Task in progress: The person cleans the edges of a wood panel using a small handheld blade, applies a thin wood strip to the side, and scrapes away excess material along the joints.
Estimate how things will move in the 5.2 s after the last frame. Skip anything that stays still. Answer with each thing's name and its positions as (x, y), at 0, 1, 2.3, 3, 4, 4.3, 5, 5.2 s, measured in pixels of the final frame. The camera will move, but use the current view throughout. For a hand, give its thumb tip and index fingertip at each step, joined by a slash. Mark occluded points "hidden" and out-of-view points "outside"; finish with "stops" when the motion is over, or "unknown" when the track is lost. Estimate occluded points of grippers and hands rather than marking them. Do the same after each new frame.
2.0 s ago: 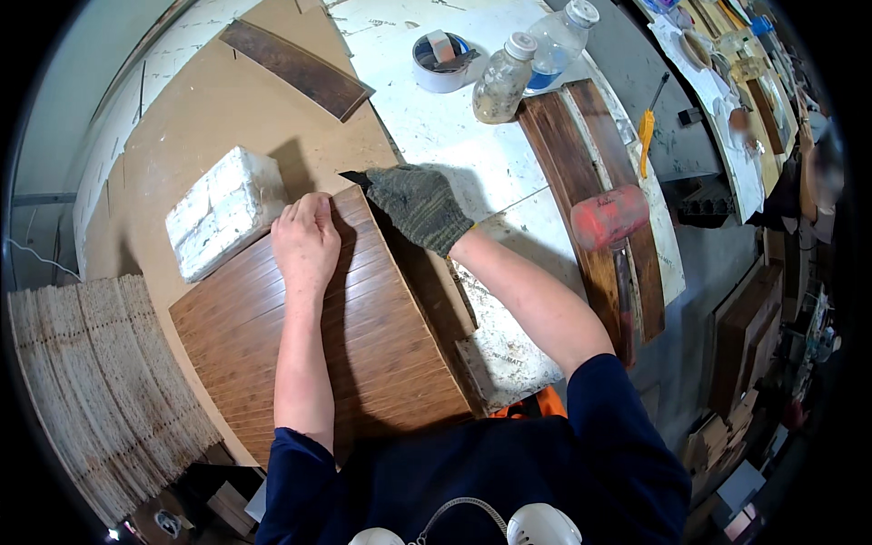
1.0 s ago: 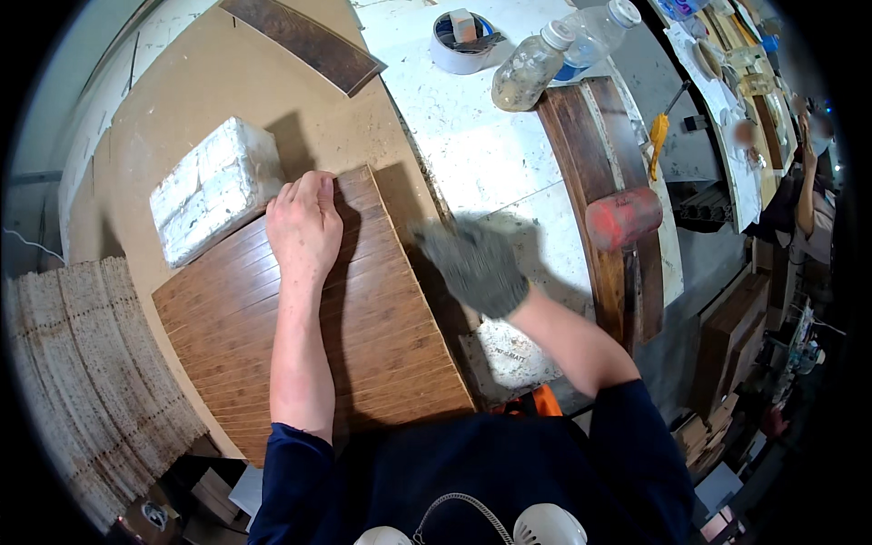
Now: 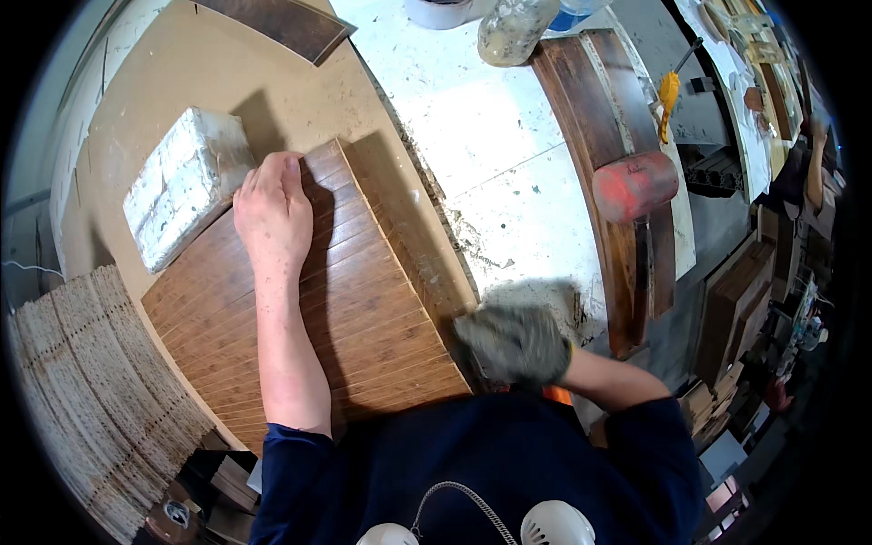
small black scraper blade: (456, 327) (331, 126) (366, 207) (446, 375) (505, 316) (504, 321) (382, 256) (388, 256)
left hand: (290, 158)/(295, 161) (292, 158)/(296, 161) (288, 160)/(293, 163) (290, 158)/(294, 161) (411, 360)/(394, 319) (437, 422)/(424, 380) (423, 404)/(388, 359) (424, 402)/(394, 360)
right hand: (477, 339)/(455, 316) (367, 148)/(349, 128) (400, 241)/(381, 214) (464, 360)/(442, 343) (509, 332)/(503, 312) (508, 335)/(507, 317) (410, 262)/(378, 248) (418, 273)/(396, 258)

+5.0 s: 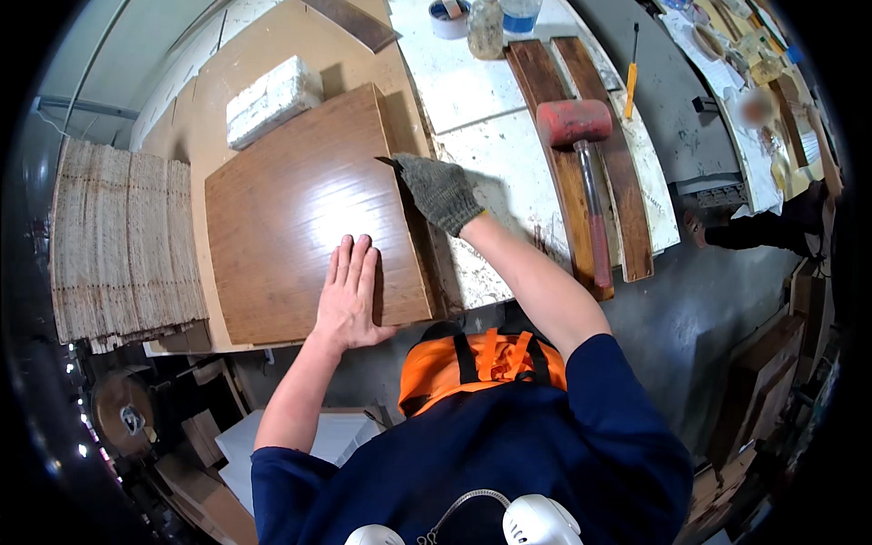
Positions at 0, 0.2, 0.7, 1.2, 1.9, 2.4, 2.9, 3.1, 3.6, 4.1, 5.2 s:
small black scraper blade: (388, 162) (392, 164) (406, 224) (412, 250) (420, 285) (441, 313) (418, 204) (417, 212) (423, 250) (429, 291) (438, 281)
right hand: (406, 171)/(387, 157) (411, 182)/(398, 169) (432, 253)/(414, 232) (454, 328)/(429, 316) (442, 313)/(423, 287) (465, 324)/(447, 309) (446, 210)/(429, 194) (451, 229)/(423, 212) (470, 329)/(445, 315) (456, 294)/(432, 285) (454, 253)/(431, 246)

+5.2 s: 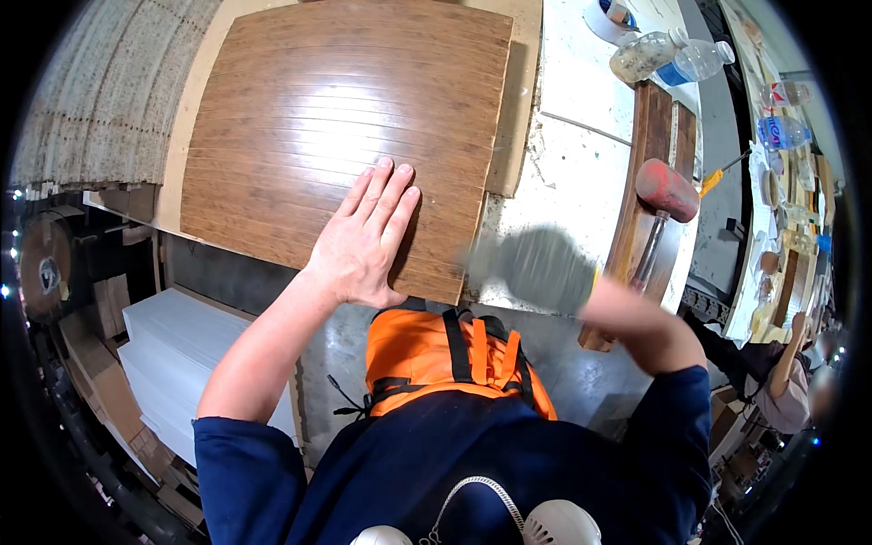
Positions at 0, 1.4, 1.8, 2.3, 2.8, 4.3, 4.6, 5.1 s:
small black scraper blade: (463, 262) (519, 32) (516, 16) (514, 17) (511, 16) (438, 354) (436, 375) (499, 268)
right hand: (495, 242)/(473, 220) (546, 61)/(522, 35) (534, 34)/(517, 14) (529, 33)/(515, 17) (526, 32)/(515, 18) (471, 325)/(454, 288) (466, 349)/(451, 329) (516, 291)/(509, 262)

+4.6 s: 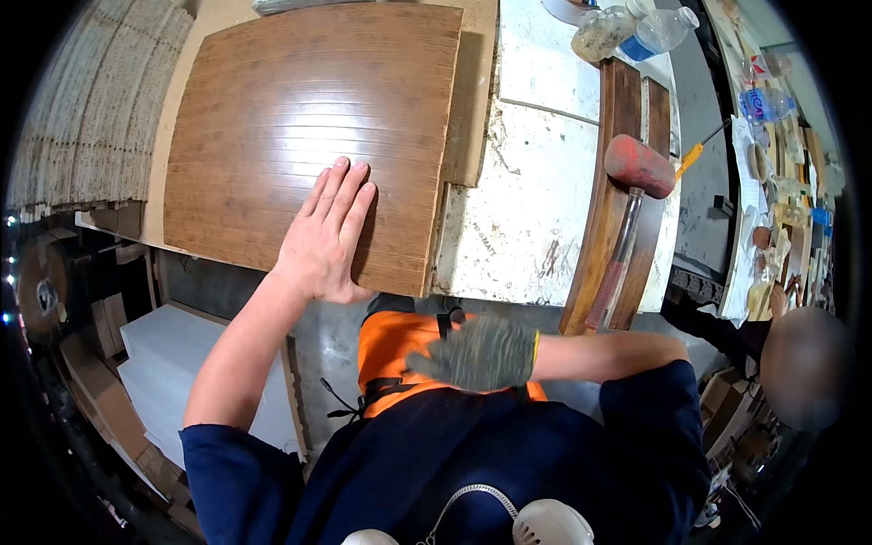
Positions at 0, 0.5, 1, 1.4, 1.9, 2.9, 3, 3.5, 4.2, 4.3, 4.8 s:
small black scraper blade: (407, 369) (460, 258) (523, 196) (549, 213) stops
right hand: (438, 342)/(422, 323) (484, 281)/(473, 251) (520, 220)/(528, 185) (373, 190)/(370, 141) (390, 58)/(458, 24) (389, 273)/(421, 220) (390, 270)/(420, 221) (387, 270)/(416, 220) (387, 275)/(419, 224) (387, 277)/(419, 225) (415, 266)/(423, 226)

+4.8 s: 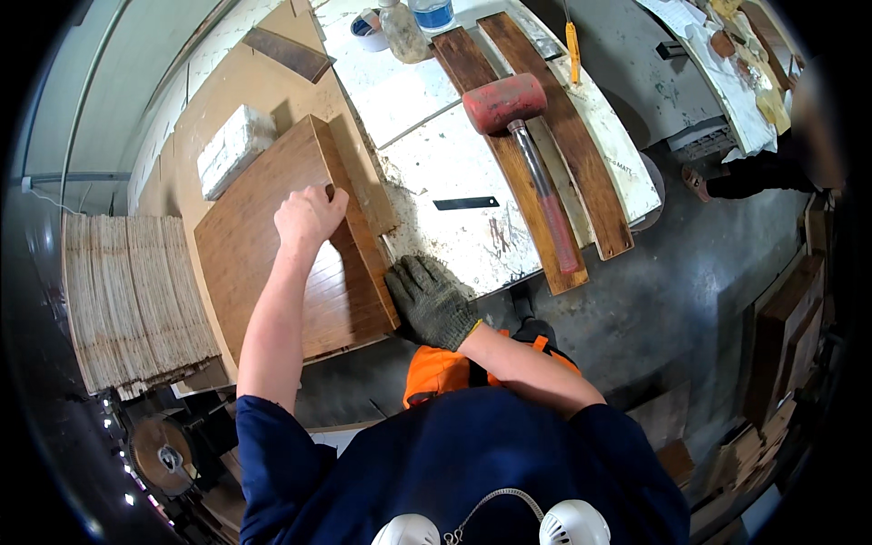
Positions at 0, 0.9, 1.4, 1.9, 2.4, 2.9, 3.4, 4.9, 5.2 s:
small black scraper blade: (466, 203) (466, 203) (466, 203) (466, 203) (460, 204) (465, 190) (350, 160) (321, 110) (321, 115)
left hand: (339, 194)/(320, 207) (313, 119)/(305, 128) (312, 116)/(307, 128) (305, 126)/(303, 120) (301, 133)/(298, 126) (301, 134)/(298, 130) (358, 169)/(360, 181) (288, 154)/(293, 142) (288, 155)/(294, 143)
right hand: (405, 306)/(392, 274) (405, 318)/(395, 280) (405, 317)/(396, 280) (413, 320)/(407, 275) (478, 224)/(480, 205) (477, 212)/(481, 201) (377, 182)/(371, 160) (350, 111)/(332, 103) (352, 112)/(334, 108)

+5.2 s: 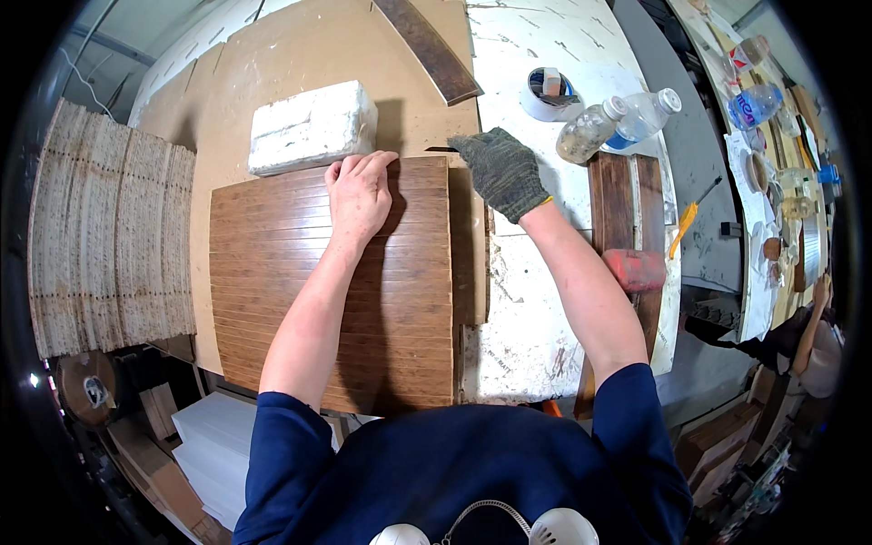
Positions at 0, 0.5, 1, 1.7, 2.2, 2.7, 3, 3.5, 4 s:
small black scraper blade: (444, 149) (444, 154) (443, 153) (448, 174) (448, 194) (463, 170) (459, 153) (451, 248) hidden
right hand: (476, 164)/(456, 145) (476, 164)/(456, 147) (474, 168)/(455, 149) (482, 184)/(455, 163) (485, 219)/(460, 196) (496, 190)/(470, 165) (493, 168)/(470, 146) (482, 271)/(456, 247) (482, 381)/(458, 360)

